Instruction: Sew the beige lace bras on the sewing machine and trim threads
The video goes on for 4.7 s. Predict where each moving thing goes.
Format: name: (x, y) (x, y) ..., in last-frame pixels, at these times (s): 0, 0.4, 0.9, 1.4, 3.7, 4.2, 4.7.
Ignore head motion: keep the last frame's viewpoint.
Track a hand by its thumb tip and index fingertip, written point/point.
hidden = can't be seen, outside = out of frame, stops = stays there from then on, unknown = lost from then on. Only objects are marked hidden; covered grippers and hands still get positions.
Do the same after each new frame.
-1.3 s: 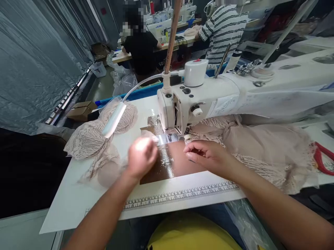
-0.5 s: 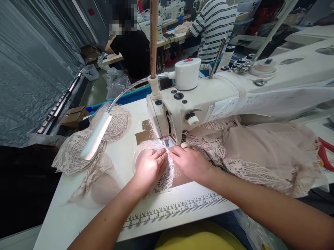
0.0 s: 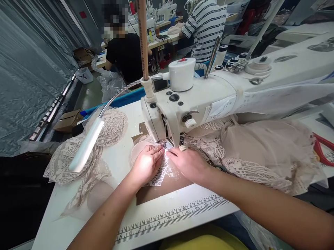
beige lace bra cup with foam pad: (149, 160) (149, 155) (130, 178) (86, 196) stops
beige lace bra cup with foam pad: (93, 191) (93, 191) (93, 191) (102, 222) hidden hidden (171, 210)
left hand: (163, 157)/(168, 152) (160, 154)/(163, 147) (123, 178)/(120, 164) (64, 249)/(78, 242) unknown
right hand: (176, 156)/(170, 155) (179, 158)/(169, 155) (175, 158)/(170, 156) (158, 234)/(148, 193) unknown

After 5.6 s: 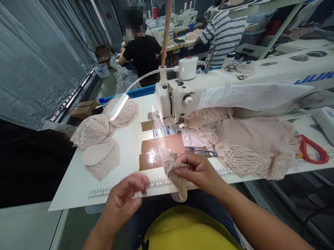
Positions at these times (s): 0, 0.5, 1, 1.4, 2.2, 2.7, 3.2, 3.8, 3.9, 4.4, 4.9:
beige lace bra cup with foam pad: (175, 172) (170, 187) (171, 186) (172, 182) (149, 141) (154, 144) (156, 139) (154, 134) (153, 134) (158, 160) (163, 162)
left hand: (148, 200)/(147, 194) (164, 184)/(162, 183) (162, 169)/(163, 174) (165, 168)/(162, 173) (158, 141)/(158, 145) (170, 143)/(171, 150) (166, 138)/(170, 136) (161, 136)/(166, 131) (158, 137)/(164, 131) (152, 141)/(157, 136) (157, 140)/(152, 138)
right hand: (175, 170)/(176, 171) (166, 170)/(170, 176) (165, 163)/(168, 165) (168, 161)/(170, 166) (180, 139)/(177, 144) (176, 145)/(172, 146) (178, 141)/(170, 138) (178, 140)/(171, 140) (177, 140)/(171, 140) (175, 146)/(169, 148) (177, 146)/(173, 150)

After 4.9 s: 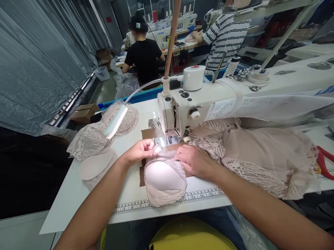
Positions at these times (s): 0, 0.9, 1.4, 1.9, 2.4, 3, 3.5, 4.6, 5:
beige lace bra cup with foam pad: (165, 178) (166, 176) (163, 171) (154, 159) (153, 161) (152, 161) (152, 160) stops
left hand: (159, 155)/(152, 151) (168, 159)/(171, 149) (167, 157)/(171, 144) (168, 164)/(168, 164) (162, 163)/(162, 168) (166, 170)/(175, 165) (165, 169)/(175, 165) (162, 167)/(172, 155) (160, 164)/(171, 152)
right hand: (180, 159)/(175, 163) (182, 155)/(177, 155) (183, 154)/(178, 155) (182, 153)/(177, 155) (183, 159)/(179, 160) (189, 173)/(178, 169) (189, 172)/(180, 170) (186, 167)/(179, 164) (184, 164)/(178, 164)

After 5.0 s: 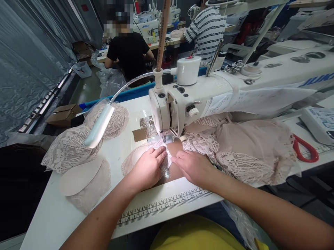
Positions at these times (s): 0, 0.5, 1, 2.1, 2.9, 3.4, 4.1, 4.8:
beige lace bra cup with foam pad: (146, 160) (144, 150) (142, 145) (159, 171) (154, 165) (151, 161) (150, 152) (148, 148)
left hand: (156, 166)/(167, 152) (153, 154)/(164, 144) (157, 151)/(166, 145) (161, 157)/(162, 152) (156, 155)/(164, 146) (157, 157)/(165, 148) (159, 152)/(166, 145) (162, 150)/(165, 143)
right hand: (181, 164)/(175, 163) (174, 153)/(171, 154) (174, 151)/(166, 148) (175, 148)/(171, 151) (174, 151)/(168, 151) (172, 152)/(169, 153) (172, 150)/(168, 150) (171, 150)/(167, 149)

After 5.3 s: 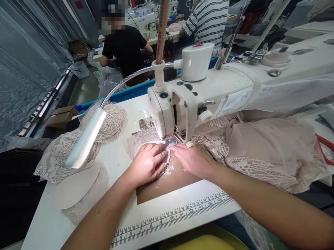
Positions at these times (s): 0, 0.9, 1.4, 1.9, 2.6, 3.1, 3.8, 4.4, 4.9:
left hand: (166, 163)/(169, 153) (163, 159)/(165, 157) (165, 160)/(169, 154) (168, 162)/(170, 152) (164, 160)/(168, 153) (165, 159)/(170, 153) (166, 163)/(169, 155) (166, 160)/(168, 157) (159, 161)/(167, 155)
right hand: (177, 152)/(171, 152) (176, 162)/(170, 162) (173, 164)/(171, 165) (174, 163)/(171, 162) (175, 155)/(170, 152) (175, 157)/(173, 159) (178, 152)/(171, 149) (173, 156)/(172, 157) (176, 154)/(169, 151)

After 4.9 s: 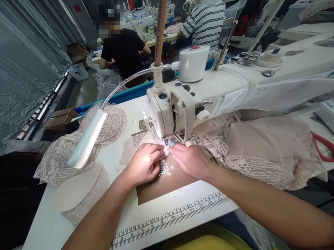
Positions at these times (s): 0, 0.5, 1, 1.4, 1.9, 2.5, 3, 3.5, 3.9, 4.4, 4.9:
beige lace bra cup with foam pad: (82, 192) (82, 192) (82, 192) (82, 192) (82, 192) (82, 192) (82, 192) (82, 192) (88, 196) (170, 193) (175, 204)
beige lace bra cup with foam pad: (144, 148) (144, 148) (145, 148) (143, 149) (143, 148) (142, 147) (135, 145) (128, 151) (127, 154) stops
left hand: (159, 161)/(167, 155) (162, 157)/(165, 157) (163, 157)/(162, 157) (164, 160)/(166, 157) (165, 160)/(167, 156) (163, 155)/(167, 150) (156, 150)/(159, 142) (144, 152)/(143, 142) (71, 201)/(65, 209) (160, 187)/(157, 178) (171, 172)/(165, 166)
right hand: (175, 154)/(169, 151) (169, 151)/(170, 153) (170, 155)/(169, 156) (175, 154)/(168, 152) (176, 157)/(170, 157) (176, 155)/(169, 152) (176, 154)/(168, 153) (175, 156)/(168, 153) (176, 158)/(169, 154) (178, 164)/(176, 167) (177, 184)/(190, 185)

